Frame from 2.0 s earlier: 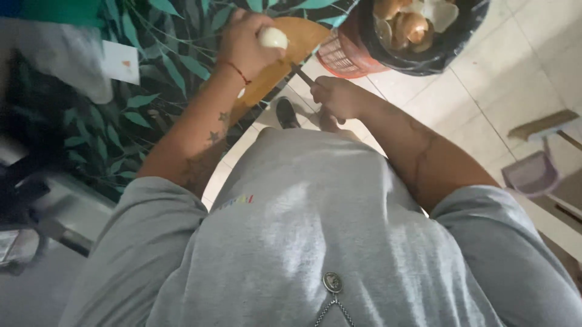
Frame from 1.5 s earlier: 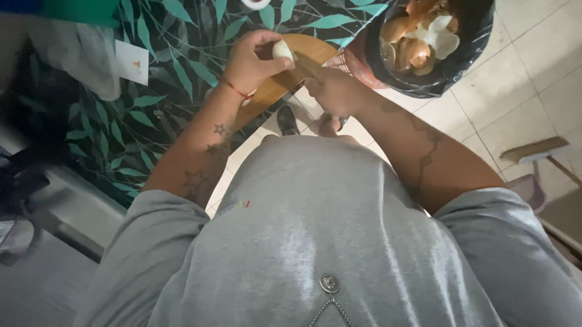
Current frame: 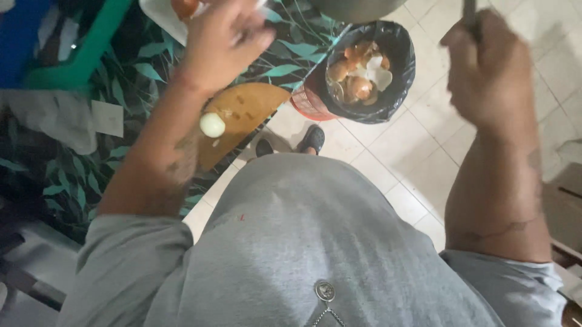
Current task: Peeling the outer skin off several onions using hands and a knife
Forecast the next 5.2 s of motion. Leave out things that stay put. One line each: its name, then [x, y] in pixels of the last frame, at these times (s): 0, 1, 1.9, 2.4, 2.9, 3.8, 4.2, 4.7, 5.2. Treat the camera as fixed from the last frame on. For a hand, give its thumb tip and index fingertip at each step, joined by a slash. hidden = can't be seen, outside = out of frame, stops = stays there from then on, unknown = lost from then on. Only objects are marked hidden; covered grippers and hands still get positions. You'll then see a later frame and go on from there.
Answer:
small kitchen knife: [469, 11] [263, 120] hidden hidden hidden [268, 112] [251, 109] [258, 110] [260, 120]
peeled white onion piece: [212, 124] [226, 118] [227, 125] [231, 123] [233, 120] [227, 115] [220, 121] [214, 121] [209, 128]
left hand: [256, 55]/[237, 54] [244, 119]/[240, 107] [245, 120]/[242, 105] [243, 122]/[244, 113] [237, 122]/[242, 107] [245, 123]/[234, 103] [236, 127]/[228, 109] [236, 127]/[223, 110] [236, 129]/[220, 113]
right hand: [465, 35]/[447, 45] [279, 133]/[273, 125] [263, 123]/[262, 113] [275, 131]/[275, 123] [277, 125]/[282, 125] [276, 123]/[288, 123] [273, 129]/[275, 133] [276, 132]/[277, 127] [271, 134]/[273, 129]

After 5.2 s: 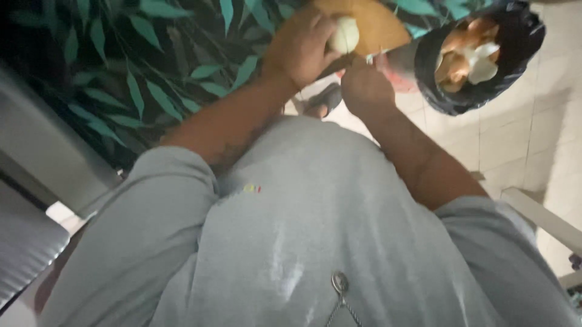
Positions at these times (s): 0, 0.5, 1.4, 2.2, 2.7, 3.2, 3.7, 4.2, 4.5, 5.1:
small kitchen knife: [349, 53] [346, 47] [359, 59] [503, 124] outside outside outside outside [577, 244] [568, 109]
small whole onion: hidden hidden hidden outside outside outside outside [484, 8] [465, 33] [495, 61]
left hand: [341, 51]/[340, 21] [327, 44]/[322, 42] [347, 55]/[350, 20] unknown
right hand: [355, 75]/[356, 70] [350, 78]/[352, 72] [375, 84]/[355, 51] outside outside [577, 187]/[581, 177] outside [565, 240]/[561, 229] [562, 255]/[560, 246] [543, 126]/[533, 117]

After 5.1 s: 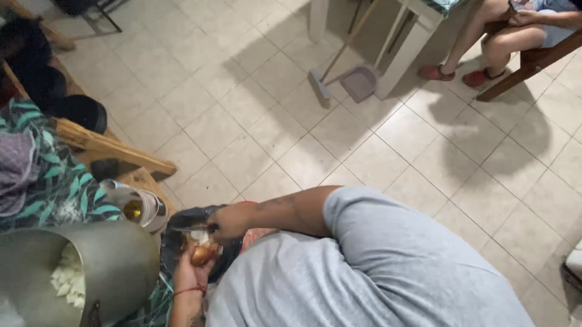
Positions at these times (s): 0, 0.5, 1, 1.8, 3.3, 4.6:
small kitchen knife: [200, 228] [188, 237] [192, 239] [193, 233] [195, 227] [164, 261]
small whole onion: [201, 253] [201, 251] [208, 251] [205, 249] [193, 243] [160, 278]
left hand: [195, 245]/[200, 240] [188, 247]/[199, 241] [197, 248]/[195, 253] [193, 242]/[195, 244] [210, 250]/[184, 243] [152, 291]/[162, 257]
right hand: [215, 237]/[215, 233] [198, 261]/[197, 236] [205, 262]/[204, 241] [206, 256]/[203, 234] [191, 251]/[199, 234] [184, 281]/[179, 245]

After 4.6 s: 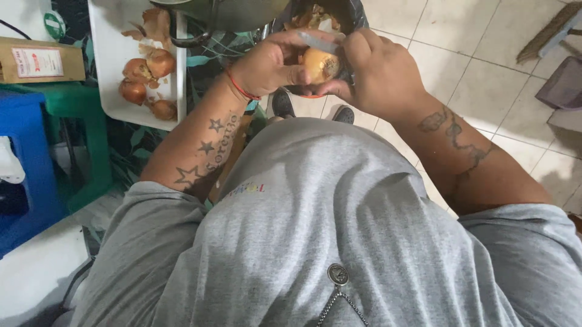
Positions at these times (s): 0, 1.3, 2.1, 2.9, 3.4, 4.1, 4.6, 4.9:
small kitchen knife: [326, 45] [317, 24] [319, 31] [343, 32] [348, 27] [334, 35] [332, 32] [323, 36]
small whole onion: [319, 66] [325, 40] [323, 47] [306, 36] [310, 40] [324, 60] [324, 60] [321, 57]
left hand: [309, 76]/[338, 44] [301, 23]/[312, 36] [309, 18]/[325, 56] [319, 53]/[306, 24] [315, 56]/[310, 29] [315, 80]/[330, 43] [313, 81]/[331, 42] [315, 77]/[332, 35]
right hand: [320, 92]/[350, 47] [324, 56]/[326, 64] [331, 53]/[340, 57] [352, 47]/[364, 58] [353, 40]/[348, 49] [324, 88]/[359, 56] [321, 89]/[351, 48] [324, 79]/[334, 57]

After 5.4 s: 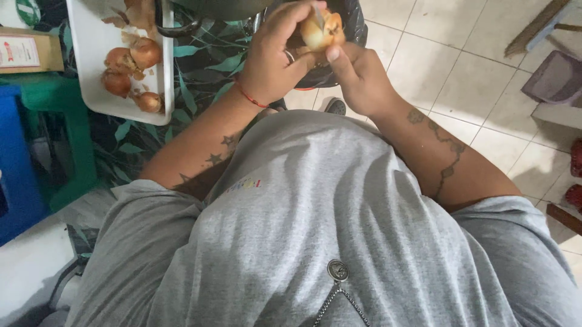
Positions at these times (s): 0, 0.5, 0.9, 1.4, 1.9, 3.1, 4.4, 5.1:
small kitchen knife: [320, 20] [316, 19] [328, 24] [326, 29] [313, 33] [320, 46] [349, 18] [339, 18]
small whole onion: [318, 31] [305, 29] [289, 37] [287, 39] [293, 39] [294, 43] [327, 40] [316, 56]
left hand: [334, 51]/[320, 7] [312, 47]/[305, 16] [297, 52]/[298, 16] [297, 58]/[294, 19] [306, 52]/[298, 20] [299, 59]/[299, 37] [313, 49]/[300, 51] [299, 41]/[305, 41]
right hand: [333, 50]/[326, 69] [328, 42]/[350, 69] [337, 43]/[350, 41] [339, 47]/[338, 54] [331, 52]/[325, 50] [337, 59]/[344, 64] [320, 39]/[325, 32] [306, 66]/[311, 40]

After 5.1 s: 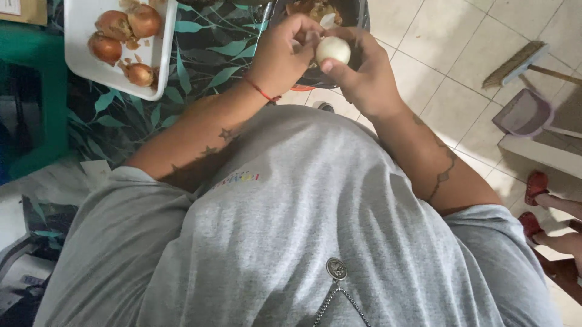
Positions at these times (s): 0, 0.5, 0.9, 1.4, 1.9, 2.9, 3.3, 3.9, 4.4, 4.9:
small kitchen knife: [362, 18] [361, 22] [350, 24] [344, 30] [359, 24] [351, 34] [352, 32] [346, 30] [349, 29] [357, 26]
small whole onion: [333, 53] [339, 45] [332, 44] [328, 59] [329, 53] [322, 63] [327, 60] [326, 66] [328, 63] [336, 56]
left hand: [317, 35]/[322, 37] [315, 39]/[320, 41] [329, 58]/[325, 36] [329, 69]/[320, 50] [327, 63]/[327, 39] [316, 60]/[318, 55] [313, 54]/[320, 54] [313, 62]/[328, 39] [311, 56]/[319, 52] [331, 55]/[330, 47]
right hand: [324, 61]/[330, 36] [332, 47]/[335, 35] [335, 47]/[329, 30] [323, 67]/[343, 65] [324, 58]/[331, 37] [321, 70]/[326, 53] [331, 61]/[328, 52] [323, 70]/[332, 52] [328, 68]/[338, 53] [332, 61]/[337, 42]

